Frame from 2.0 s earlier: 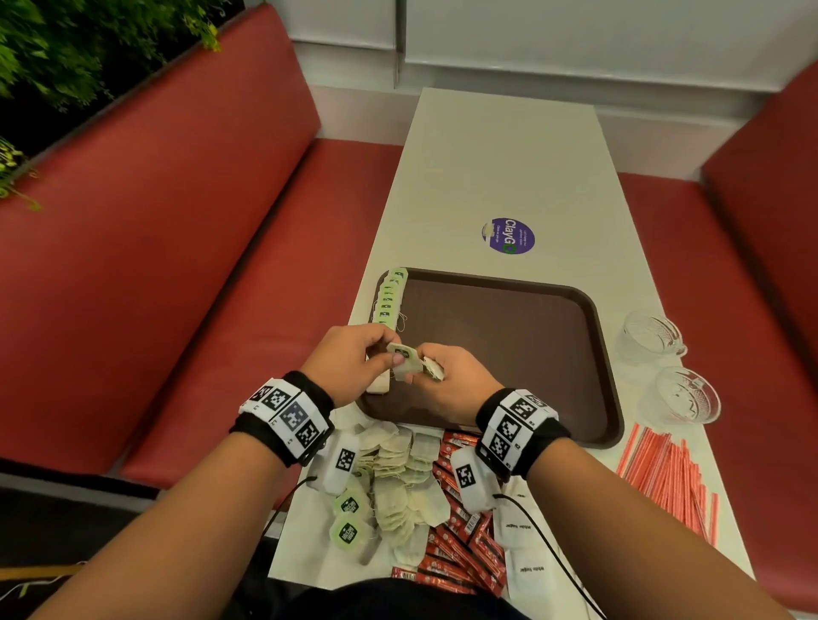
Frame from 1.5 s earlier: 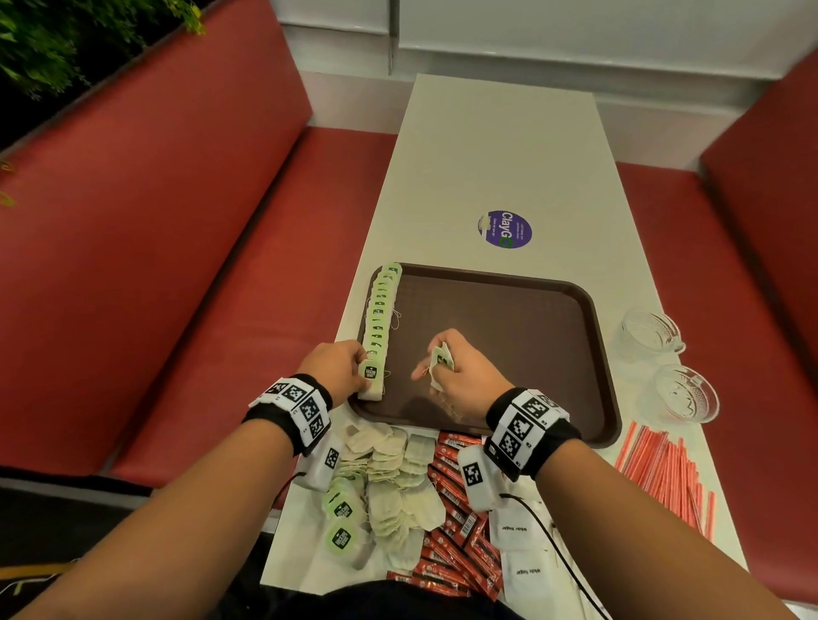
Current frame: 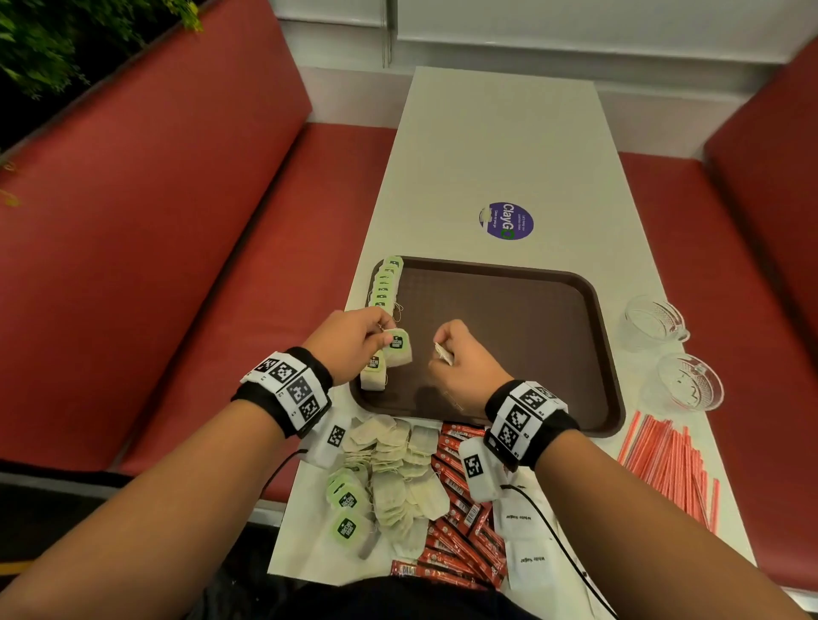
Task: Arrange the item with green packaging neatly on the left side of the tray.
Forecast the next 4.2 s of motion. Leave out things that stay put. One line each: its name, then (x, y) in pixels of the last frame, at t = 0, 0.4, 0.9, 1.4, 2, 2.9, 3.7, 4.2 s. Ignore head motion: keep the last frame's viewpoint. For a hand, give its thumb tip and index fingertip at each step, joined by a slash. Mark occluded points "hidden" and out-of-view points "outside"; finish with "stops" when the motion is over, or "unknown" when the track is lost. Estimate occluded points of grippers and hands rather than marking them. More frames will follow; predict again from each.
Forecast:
green-tagged tea bag: (397, 346) (374, 375) (373, 380) (373, 380) hidden hidden hidden hidden
green-tagged tea bag: (444, 353) (447, 358) (430, 365) (392, 352) (378, 383) stops
green-tagged tea bag: hidden hidden hidden hidden hidden (415, 442) (436, 362) (435, 322)
green-tagged tea bag: hidden hidden hidden hidden hidden hidden (476, 364) (470, 337)
left hand: (389, 335)/(390, 336) (372, 365)/(369, 356) (391, 376)/(381, 366) (386, 342)/(387, 340) (385, 376)/(376, 358) (421, 455)/(410, 427) (433, 359)/(434, 353) (430, 329)/(429, 313)
right hand: (429, 360)/(434, 347) (441, 363)/(441, 365) (429, 371)/(426, 367) (409, 396)/(413, 378) (421, 465)/(415, 438) (430, 427)/(426, 435) (471, 368)/(472, 368) (446, 341)/(446, 339)

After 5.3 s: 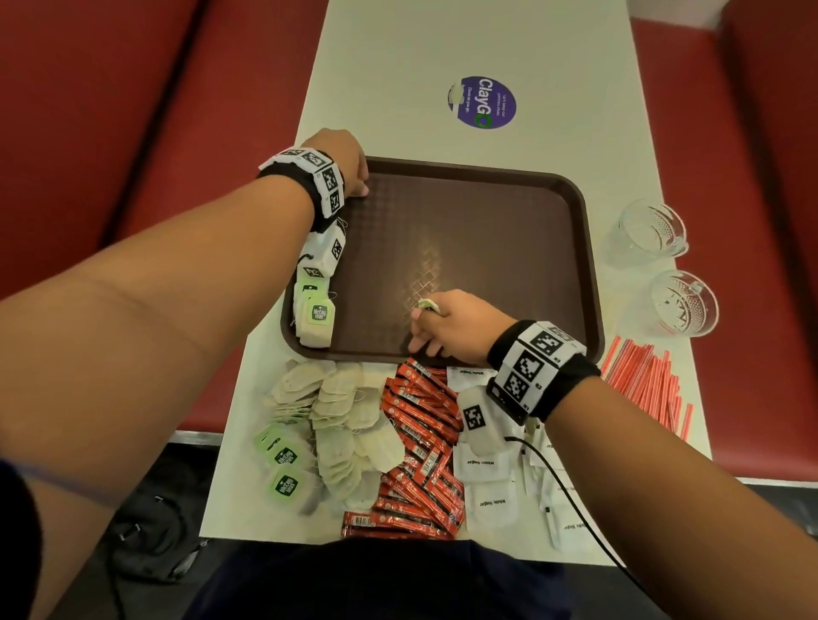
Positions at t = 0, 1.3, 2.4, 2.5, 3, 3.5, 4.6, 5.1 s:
green-tagged tea bag: (428, 307) (351, 179) (349, 189) (349, 189) (349, 189) (349, 189) hidden hidden
green-tagged tea bag: hidden hidden hidden hidden hidden (318, 359) (337, 212) (351, 192)
green-tagged tea bag: hidden hidden hidden hidden hidden hidden (412, 278) (427, 271)
left hand: (368, 188)/(362, 178) (343, 171)/(338, 163) (372, 260)/(369, 256) (351, 319)/(353, 313) (303, 418)/(323, 386) (336, 344)/(343, 344) (337, 195)/(337, 194) (352, 177)/(332, 172)
right hand: (413, 308)/(414, 334) (429, 365)/(423, 357) (382, 373)/(376, 354) (369, 383)/(358, 362) (337, 392)/(331, 383) (359, 347)/(362, 342) (404, 285)/(400, 284) (421, 273)/(418, 273)

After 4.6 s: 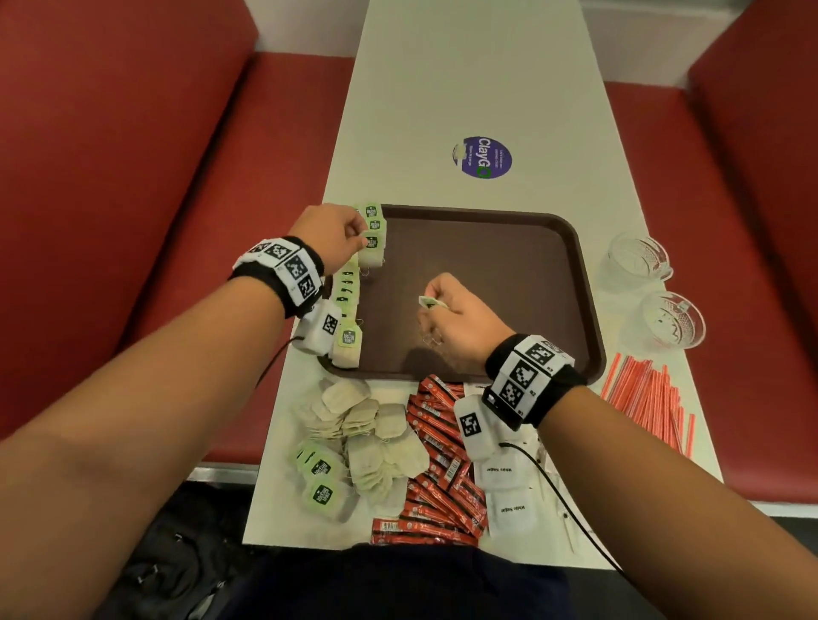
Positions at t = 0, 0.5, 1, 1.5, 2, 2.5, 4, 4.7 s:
green-tagged tea bag: (432, 303) (444, 297) (442, 291) (440, 271) (401, 202) (374, 247) (377, 246) hidden
green-tagged tea bag: hidden hidden hidden (463, 271) (462, 274) (460, 288) (412, 224) (377, 255)
left hand: (365, 237)/(365, 236) (374, 222)/(356, 219) (391, 231)/(369, 204) (445, 257)/(437, 257) (400, 191)/(397, 187) (374, 234)/(368, 229) (401, 208)/(403, 206) (389, 239)/(368, 226)
right hand: (425, 308)/(422, 307) (439, 298)/(437, 298) (439, 289)/(439, 290) (433, 265)/(444, 261) (453, 282)/(455, 269) (446, 291)/(449, 295) (425, 288)/(432, 271) (420, 370)/(422, 354)

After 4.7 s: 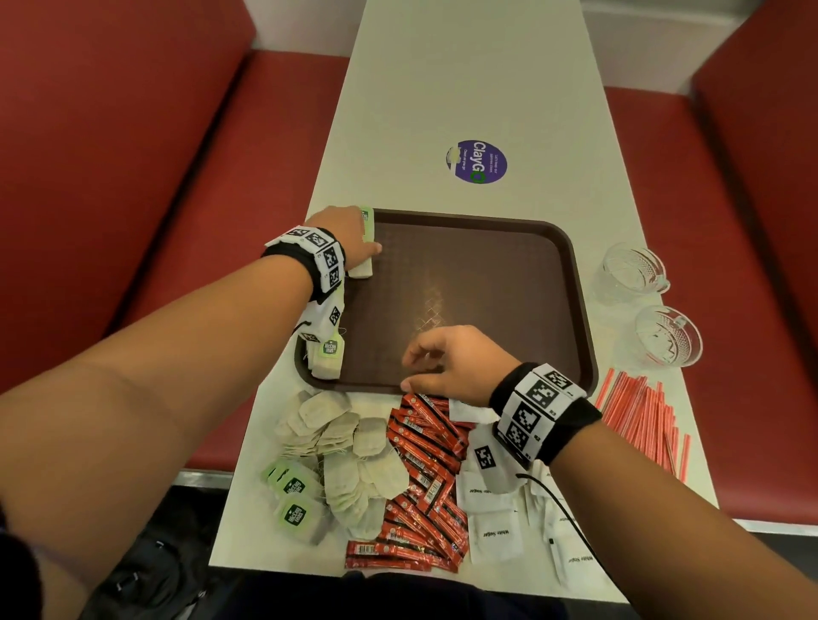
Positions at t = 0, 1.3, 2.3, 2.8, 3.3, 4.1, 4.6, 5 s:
green-tagged tea bag: hidden (342, 392) (345, 322) (354, 270) (359, 275) hidden hidden hidden
green-tagged tea bag: hidden hidden (383, 324) (411, 299) (416, 298) (395, 283) (355, 279) (356, 277)
left hand: (376, 245)/(354, 230) (339, 401)/(340, 394) (339, 313)/(335, 312) (350, 259)/(350, 256) (375, 263)/(355, 248) (393, 278)/(385, 277) (356, 267)/(354, 259) (361, 262)/(352, 249)
right hand: (401, 385)/(403, 367) (341, 409)/(353, 397) (349, 335)/(350, 337) (406, 305)/(401, 309) (403, 306)/(409, 301) (377, 295)/(397, 302) (422, 292)/(424, 296) (409, 299)/(414, 305)

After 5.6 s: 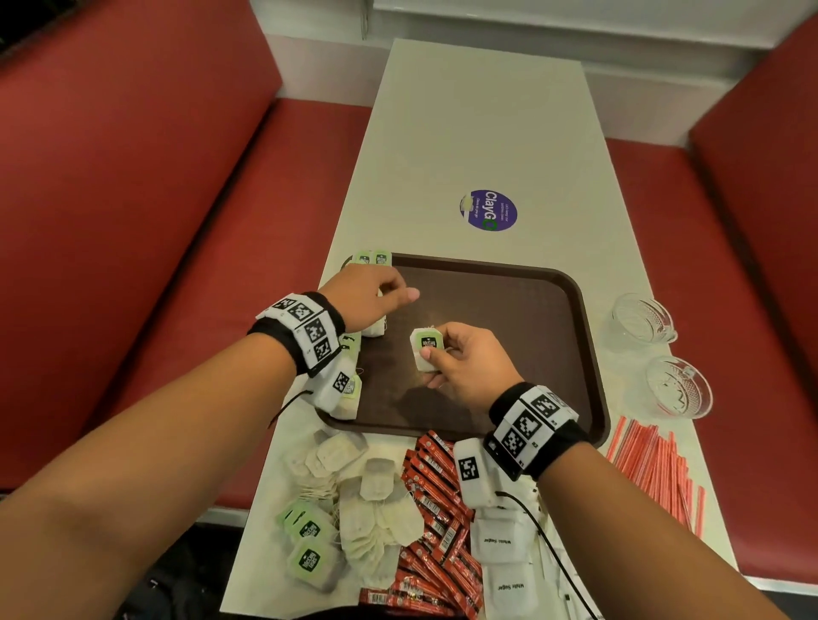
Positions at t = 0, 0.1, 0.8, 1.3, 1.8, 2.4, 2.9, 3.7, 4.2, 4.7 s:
green-tagged tea bag: (427, 348) (425, 347) (372, 324) (370, 337) (370, 337) (370, 337) (370, 337) (370, 337) hidden hidden
green-tagged tea bag: hidden hidden hidden hidden hidden hidden (370, 451) (386, 388) (391, 369) (370, 316)
bunch of green-tagged tea bags: hidden hidden hidden (377, 482) (381, 462) (407, 428) (397, 433) (428, 385) (424, 367) (445, 350)
left hand: (416, 292)/(401, 299) (430, 317)/(418, 319) (379, 316)/(376, 308) (396, 310)/(380, 297) (389, 326)/(380, 324) (320, 500)/(320, 478) (370, 441)/(376, 439) (379, 369)/(383, 368) (394, 353)/(395, 358) (365, 305)/(368, 306)
right hand: (422, 349)/(422, 349) (420, 346)/(420, 348) (395, 434)/(390, 404) (377, 511)/(369, 471) (377, 464)/(374, 455) (404, 435)/(416, 437) (361, 468)/(364, 431) (395, 398)/(406, 394) (396, 376)/(396, 373) (432, 360)/(424, 361)

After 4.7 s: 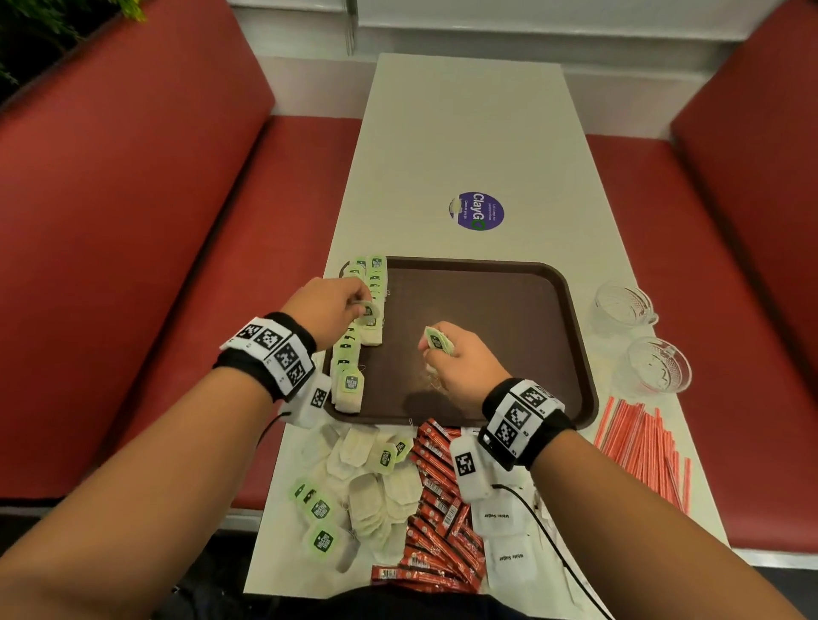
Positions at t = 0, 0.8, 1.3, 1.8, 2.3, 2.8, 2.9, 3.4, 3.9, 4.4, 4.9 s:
green-tagged tea bag: (368, 314) (375, 338) (375, 338) (375, 338) hidden hidden hidden hidden hidden hidden hidden
green-tagged tea bag: hidden (432, 345) (428, 336) (409, 312) (370, 345) (371, 349) (371, 349) (371, 349) (371, 349) hidden hidden
green-tagged tea bag: hidden hidden hidden hidden hidden (423, 349) (424, 346) (418, 344) (379, 322) (369, 351) (373, 358)
left hand: (363, 305)/(366, 306) (385, 330)/(368, 311) (428, 336)/(419, 332) (403, 304)/(403, 300) (371, 337)/(371, 331) (385, 333)/(372, 324) (393, 322)/(380, 321) (415, 333)/(414, 334) (373, 310)/(373, 311) (366, 335)/(366, 330) (382, 338)/(365, 330)
right hand: (427, 352)/(420, 352) (419, 362)/(430, 355) (411, 359)/(427, 349) (413, 336)/(422, 341) (443, 357)/(434, 344) (415, 354)/(426, 355) (414, 350)/(427, 355) (405, 355)/(419, 355) (427, 347)/(428, 341) (433, 348)/(428, 346) (422, 353)/(425, 352)

